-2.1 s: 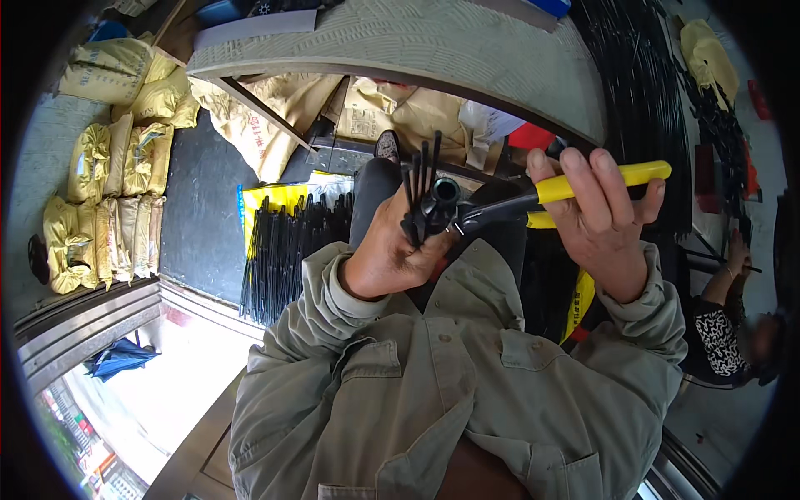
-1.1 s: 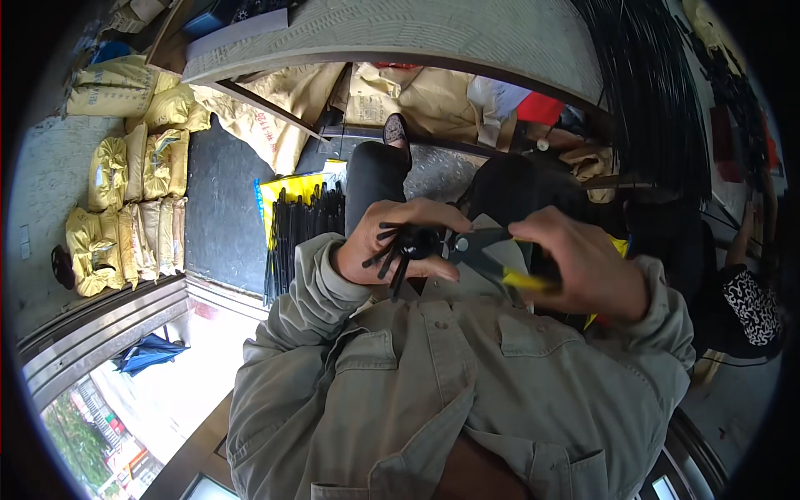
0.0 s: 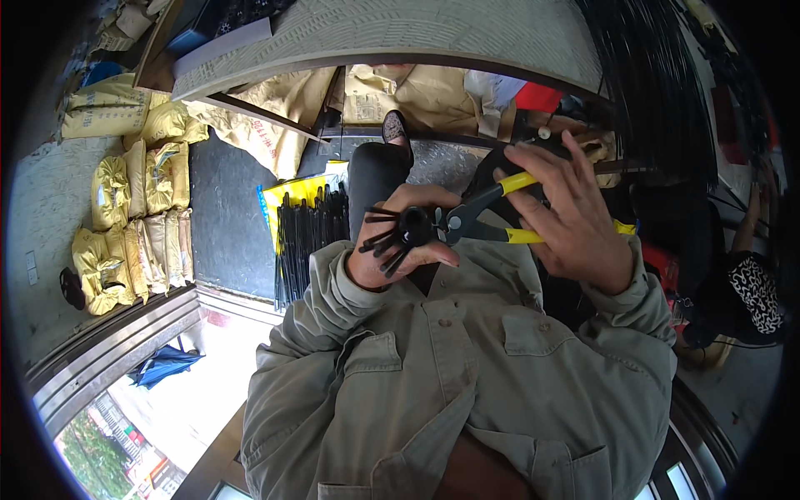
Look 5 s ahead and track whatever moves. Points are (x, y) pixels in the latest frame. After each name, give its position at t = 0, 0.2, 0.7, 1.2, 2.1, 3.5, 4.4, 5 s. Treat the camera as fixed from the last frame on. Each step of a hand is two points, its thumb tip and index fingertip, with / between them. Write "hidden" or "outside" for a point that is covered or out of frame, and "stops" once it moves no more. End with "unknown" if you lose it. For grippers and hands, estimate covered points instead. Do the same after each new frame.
yellow-handled end-cutting pliers: (506, 210) (486, 214) (465, 195) (463, 172) (465, 229) (424, 228) (438, 188) (459, 17)
black umbrella rib assembly: (406, 231) (381, 220) (346, 221) (330, 224) (342, 228) (344, 162) (315, 184) (313, 166)
left hand: (460, 273)/(449, 202) (449, 259)/(426, 190) (421, 232)/(379, 148) (379, 214)/(343, 144) (397, 279)/(398, 205) (315, 165)/(392, 161) (299, 191)/(365, 164) (283, 169)/(343, 145)
right hand: (523, 221)/(520, 185) (497, 233)/(496, 198) (455, 213)/(457, 193) (443, 185)/(422, 161) (478, 255)/(470, 205) (468, 246)/(447, 278) (453, 216)/(449, 198) (435, 65)/(447, 58)

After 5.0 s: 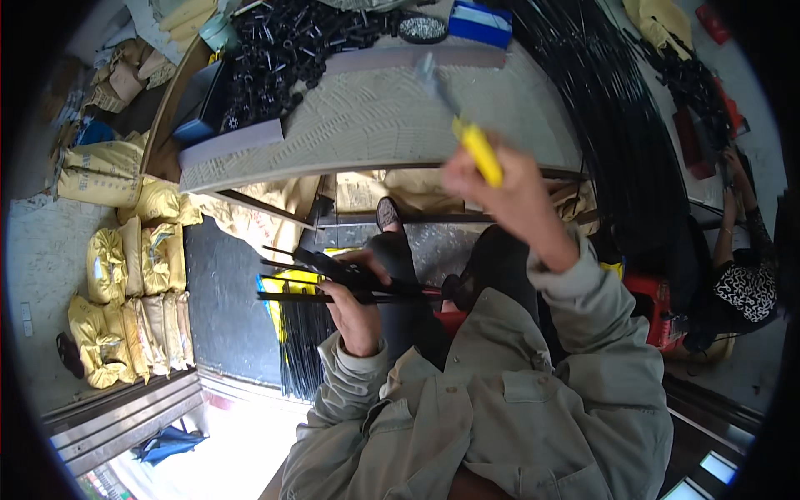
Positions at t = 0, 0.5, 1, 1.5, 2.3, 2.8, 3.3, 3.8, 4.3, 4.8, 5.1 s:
yellow-handled end-cutting pliers: (465, 129) (419, 14) outside (420, 251) (475, 273) (436, 300) (454, 293) (457, 300) (490, 317) (467, 251) (482, 119)
black umbrella rib assembly: (344, 278) (334, 291) (329, 288) (361, 312) (389, 320) (344, 318) (362, 317) (362, 325) (371, 331) (356, 300) (333, 332)
left hand: (318, 283)/(368, 255) (321, 297)/(366, 273) (315, 290)/(359, 267) (353, 329)/(404, 287) (409, 337)/(409, 283) (363, 331)/(389, 292) (368, 331)/(390, 293) (375, 331)/(392, 287) (377, 351)/(411, 302) (373, 320)/(395, 279) (350, 363)/(355, 308)
right hand: (448, 179)/(457, 170) (431, 32)/(438, 26) (425, 23)/(432, 18) (419, 301)/(415, 287) (433, 315)/(431, 300) (447, 292)/(438, 281) (487, 272)/(477, 252) (493, 292)/(478, 275) (524, 324)/(500, 318) (492, 268)/(480, 247) (475, 155)/(480, 130)

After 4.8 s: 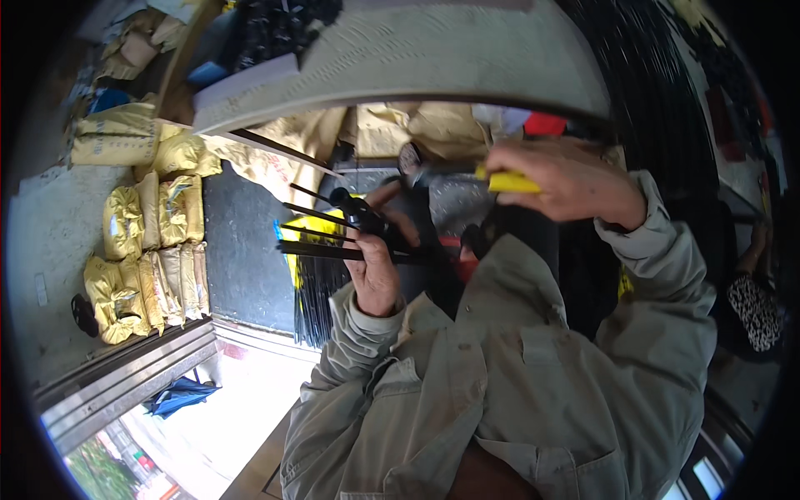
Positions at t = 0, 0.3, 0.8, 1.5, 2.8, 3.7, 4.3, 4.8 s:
yellow-handled end-cutting pliers: (481, 176) (501, 56) stops
black umbrella rib assembly: (360, 227) (330, 255) (555, 199) (439, 223) (357, 209) (358, 196) (352, 197) (395, 143)
black plastic umbrella notch cap: hidden hidden hidden hidden hidden (343, 12) (335, 18) (404, 106)
left hand: (376, 246)/(405, 209) (345, 288)/(356, 231) (394, 195)/(423, 193) (437, 235)/(427, 223) (379, 209)/(383, 197) (385, 205)/(385, 179) (377, 204)/(375, 175) (429, 145)/(412, 122)
right hand: (509, 206)/(498, 181) (495, 93)/(501, 68) (549, 206)/(518, 175) (437, 243)/(426, 188) outside (350, 19)/(340, 12) (336, 20)/(326, 16) (398, 88)/(399, 92)

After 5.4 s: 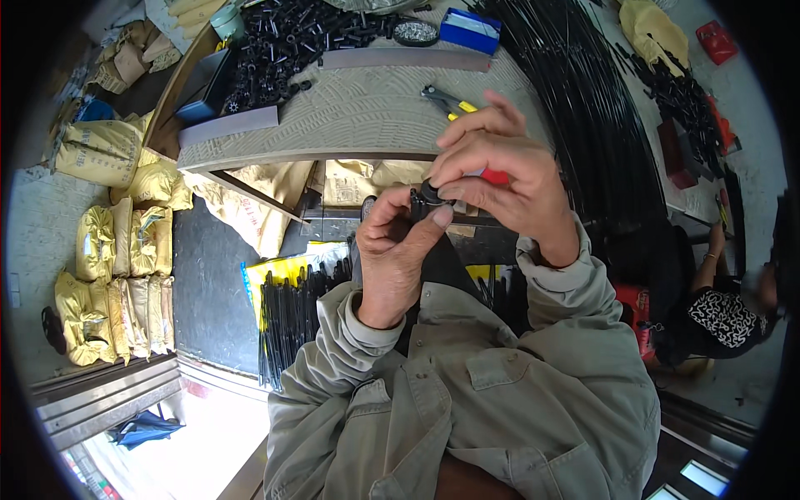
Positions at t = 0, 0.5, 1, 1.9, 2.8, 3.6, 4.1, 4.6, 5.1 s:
black umbrella rib assembly: (421, 210) (422, 221) (417, 231) (384, 266) (356, 307) (376, 292) (357, 298) (366, 313) (369, 295)
black plastic umbrella notch cap: (432, 192) (426, 197) (416, 214) (364, 248) (349, 300) (351, 287) (327, 302) (348, 313) (356, 288)
left hand: (443, 215)/(431, 194) (428, 229)/(415, 196) (412, 236)/(395, 203) (361, 266)/(352, 240) (339, 318)/(350, 291) (340, 292)/(342, 264) (345, 311)/(330, 269) (377, 324)/(356, 287) (373, 310)/(383, 278)
right hand: (445, 197)/(446, 180) (446, 204)/(442, 186) (434, 229)/(447, 148) (383, 275)/(389, 254) (374, 315)/(374, 287) (366, 304)/(370, 279) (386, 300)/(387, 276) (376, 303)/(364, 292) (460, 121)/(476, 113)

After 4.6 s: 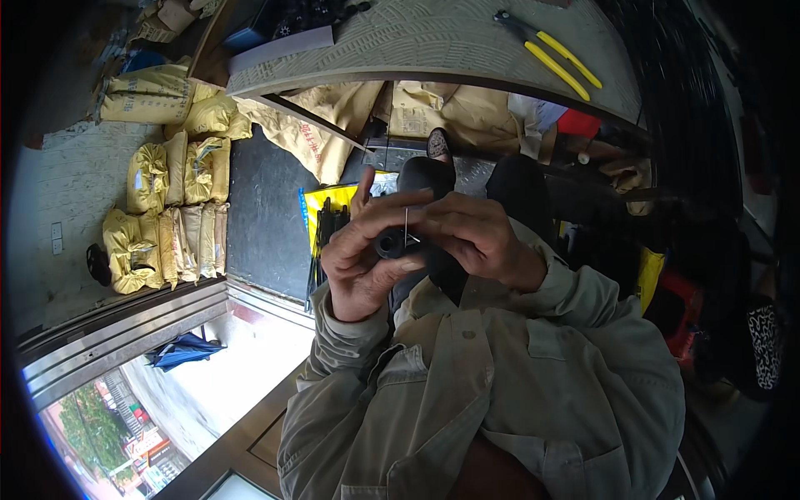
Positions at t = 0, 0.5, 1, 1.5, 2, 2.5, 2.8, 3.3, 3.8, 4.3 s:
yellow-handled end-cutting pliers: (546, 52) (532, 38) (483, 157) (472, 197) (506, 129) (497, 189) (525, 261) (537, 274) (528, 250) (502, 214)
black umbrella rib assembly: (412, 245) (417, 223) (384, 219) (389, 208) (416, 197) (418, 203) (433, 260) (450, 265) (445, 248) (430, 225)
black plastic umbrella notch cap: (390, 242) (402, 213) (368, 207) (377, 205) (407, 189) (409, 195) (425, 254) (442, 261) (439, 245) (421, 218)
left hand: (422, 259)/(404, 213) (418, 241)/(437, 206) (356, 224)/(403, 198) (382, 209)/(395, 188) (386, 205)/(433, 191) (391, 203)/(429, 164) (433, 304)/(461, 227) (466, 311)/(490, 246) (470, 292)/(478, 220) (425, 237)/(443, 184)
right hand: (427, 236)/(415, 221) (537, 51)/(555, 45) (495, 178)/(487, 154) (489, 202)/(484, 187) (496, 111)/(491, 109) (499, 176)/(498, 161) (548, 297)/(524, 238) (573, 323)/(536, 268) (577, 307)/(543, 247) (512, 228)/(504, 203)

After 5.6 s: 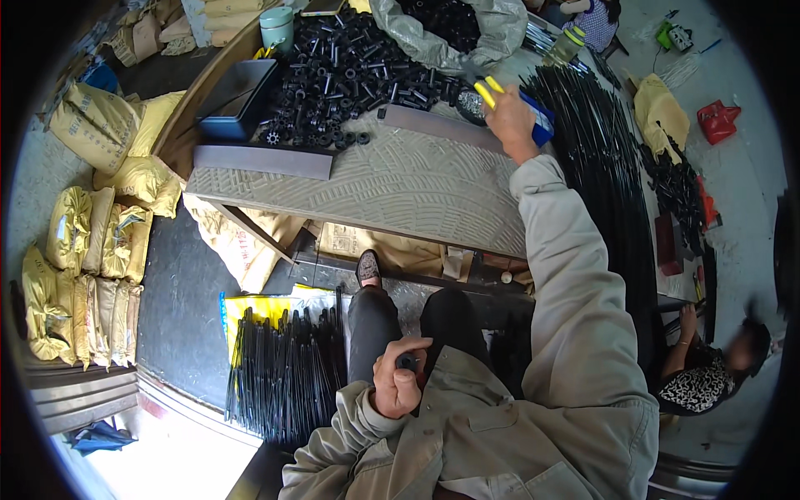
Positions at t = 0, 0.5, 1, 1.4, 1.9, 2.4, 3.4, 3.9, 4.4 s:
yellow-handled end-cutting pliers: (484, 85) (504, 289) (531, 335) (542, 328) (542, 325) (536, 325) (515, 324) (491, 355) (502, 355)
black umbrella rib assembly: (411, 367) (439, 364) (468, 401) (478, 396) (471, 385) (469, 384) (452, 386) (431, 385) (436, 389)
black plastic umbrella notch cap: (406, 362) (432, 356) (463, 393) (471, 390) (464, 377) (463, 377) (445, 379) (423, 378) (430, 382)
left hand: (405, 370)/(422, 340) (417, 366)/(442, 336) (461, 413)/(464, 365) (473, 409)/(475, 363) (465, 394)/(470, 355) (460, 394)/(467, 354) (447, 397)/(449, 353) (412, 399)/(434, 359) (424, 408)/(435, 350)
right hand: (486, 107)/(491, 100) (472, 345)/(464, 338) (481, 396)/(475, 381) (489, 386)/(482, 373) (485, 360)/(489, 350) (486, 378)/(491, 364) (458, 379)/(463, 371) (511, 352)/(505, 345) (528, 344)/(528, 329)

